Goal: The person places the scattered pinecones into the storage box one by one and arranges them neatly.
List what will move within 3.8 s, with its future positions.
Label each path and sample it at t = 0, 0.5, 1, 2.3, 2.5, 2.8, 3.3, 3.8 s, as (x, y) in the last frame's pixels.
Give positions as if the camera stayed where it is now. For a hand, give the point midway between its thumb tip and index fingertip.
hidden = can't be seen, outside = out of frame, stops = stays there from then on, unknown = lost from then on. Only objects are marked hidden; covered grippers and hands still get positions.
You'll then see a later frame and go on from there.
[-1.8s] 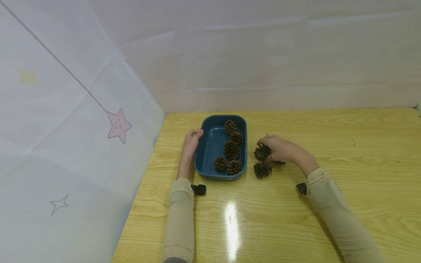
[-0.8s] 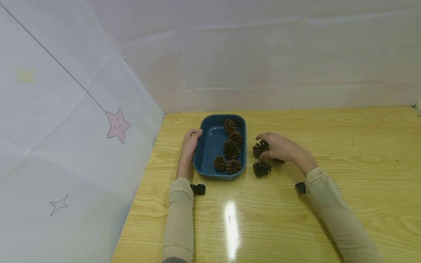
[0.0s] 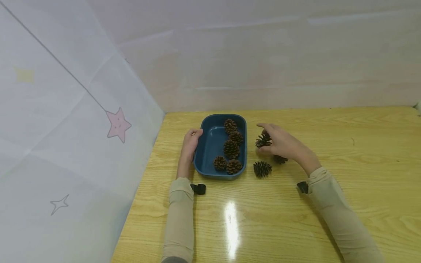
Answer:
brown pinecone: (264, 140) (263, 138) (264, 136) (263, 129) (263, 128) (263, 127) (260, 128) (258, 129)
right hand: (253, 137) (252, 136) (252, 133) (252, 129) (252, 128) (252, 128) (249, 128) (247, 129)

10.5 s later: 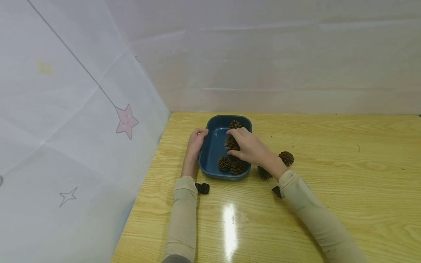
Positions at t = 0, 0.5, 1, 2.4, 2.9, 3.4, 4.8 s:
brown pinecone: (232, 143) (229, 145) (224, 145) (220, 146) (220, 147) (222, 148) (226, 149)
right hand: (222, 144) (218, 146) (215, 146) (211, 145) (212, 146) (213, 148) (219, 145)

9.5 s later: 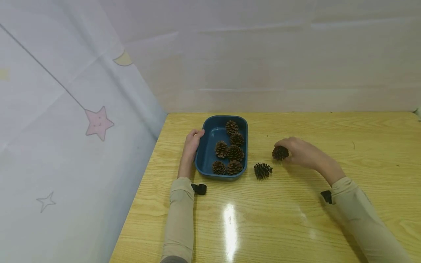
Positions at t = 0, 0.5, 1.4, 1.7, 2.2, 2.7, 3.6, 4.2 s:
round brown pinecone: (280, 153) (279, 150) (275, 139) (274, 137) (272, 134) (269, 132) (264, 130) (258, 128)
right hand: (274, 154) (274, 150) (269, 141) (267, 138) (265, 136) (262, 133) (256, 132) (250, 129)

